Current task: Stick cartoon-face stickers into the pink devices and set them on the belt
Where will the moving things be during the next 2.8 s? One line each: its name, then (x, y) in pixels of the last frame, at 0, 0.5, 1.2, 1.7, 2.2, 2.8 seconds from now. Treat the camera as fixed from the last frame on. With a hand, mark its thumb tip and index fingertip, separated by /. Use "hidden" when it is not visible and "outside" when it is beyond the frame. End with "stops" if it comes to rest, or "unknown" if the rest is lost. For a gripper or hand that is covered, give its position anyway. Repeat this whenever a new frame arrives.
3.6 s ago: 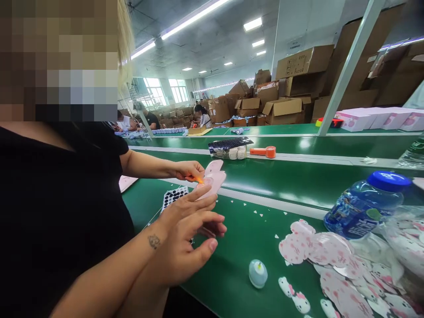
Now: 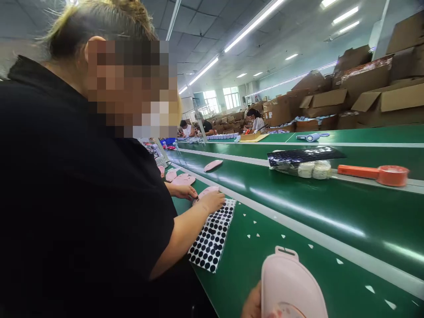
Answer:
pink oval device with light: (293, 299) (275, 289) outside outside outside outside
left hand: (234, 203)/(238, 200) (271, 290)/(261, 277) outside/(291, 310) outside/(261, 302) outside outside

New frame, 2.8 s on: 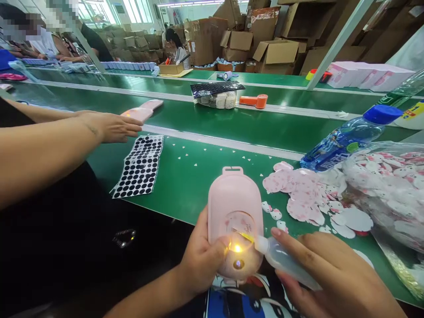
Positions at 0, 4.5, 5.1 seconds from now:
pink oval device with light: (235, 224) hidden (285, 240)
small glue bottle with yellow nozzle: (286, 259) (239, 180) (239, 180)
white cartoon cat-face sticker: hidden (387, 223) (294, 247)
right hand: (289, 265)/(273, 237) (411, 239)/(406, 230) (311, 265)/(294, 259)

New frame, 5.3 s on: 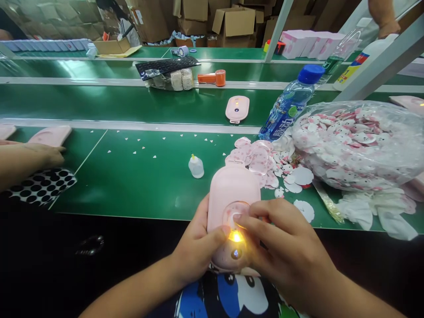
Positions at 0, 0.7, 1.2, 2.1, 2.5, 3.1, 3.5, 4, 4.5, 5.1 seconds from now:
pink oval device with light: (234, 214) (231, 216) (233, 215) (240, 205) (240, 203) (234, 208) (231, 212) (231, 215) (236, 215) (232, 214)
white cartoon cat-face sticker: (236, 216) (230, 219) (230, 219) (240, 226) (239, 224) (236, 218) (229, 220) (229, 225) (234, 224) (230, 225)
left hand: (230, 224)/(223, 192) (221, 229)/(217, 193) (231, 230)/(220, 194) (240, 232)/(229, 194) (240, 232)/(229, 194) (234, 241)/(216, 198) (222, 229)/(217, 199) (225, 233)/(216, 206) (234, 236)/(219, 206) (223, 216)/(218, 197)
right hand: (249, 231)/(237, 222) (244, 228)/(265, 176) (238, 228)/(261, 179) (239, 225)/(254, 177) (237, 220)/(250, 176) (230, 223)/(244, 171) (236, 226)/(251, 175) (240, 228)/(255, 179) (243, 217)/(253, 177) (240, 217)/(249, 178)

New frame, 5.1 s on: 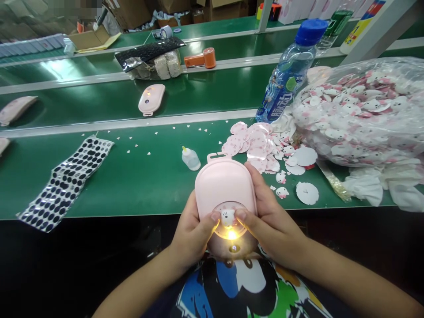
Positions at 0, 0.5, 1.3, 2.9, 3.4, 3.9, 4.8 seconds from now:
pink oval device with light: (226, 207) (227, 207) (222, 203) hidden (209, 79) stops
pink oval device with light: (152, 99) (152, 99) (152, 99) (152, 99) (154, 31) (221, 192) (235, 201)
round pink patterned sticker: hidden hidden hidden (256, 152) (256, 152) (251, 165) (235, 206)
left hand: (218, 208)/(214, 188) (224, 215)/(216, 189) (217, 216)/(205, 187) (179, 78)/(175, 77) (144, 55)/(156, 54) (212, 197)/(216, 168) (236, 204)/(230, 182)
right hand: (237, 208)/(246, 166) (239, 203)/(245, 163) (235, 217)/(241, 169) unknown

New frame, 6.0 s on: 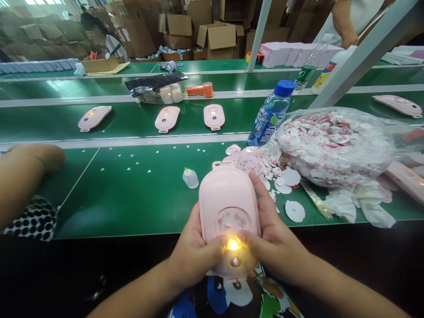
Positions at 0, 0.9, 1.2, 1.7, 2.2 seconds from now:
small glue bottle with yellow nozzle: (191, 178) (225, 189) (244, 230) (246, 240) (252, 247)
pink oval device with light: (229, 221) (165, 219) (194, 216) (196, 226) (203, 230)
round pink patterned sticker: (233, 224) (167, 224) (196, 230) (195, 248) (201, 253)
left hand: (231, 233)/(218, 203) (166, 229)/(153, 214) (198, 235)/(185, 209) (204, 252)/(194, 215) (210, 258)/(201, 218)
right hand: (238, 232)/(253, 176) (221, 200)/(214, 179) (245, 241)/(229, 217) (250, 248)/(231, 227) (258, 252)/(236, 231)

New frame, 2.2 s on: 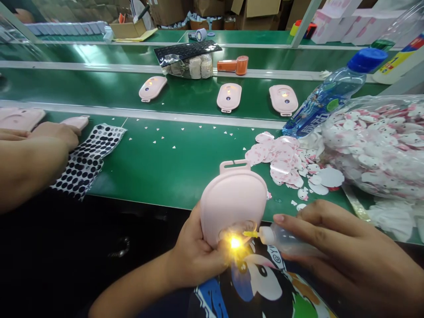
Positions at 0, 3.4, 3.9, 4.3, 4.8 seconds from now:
small glue bottle with yellow nozzle: (289, 240) (232, 157) stops
pink oval device with light: (234, 212) hidden hidden hidden (224, 215)
round pink patterned sticker: (238, 235) hidden hidden hidden (227, 215)
white cartoon cat-face sticker: hidden hidden hidden (309, 176) (236, 216)

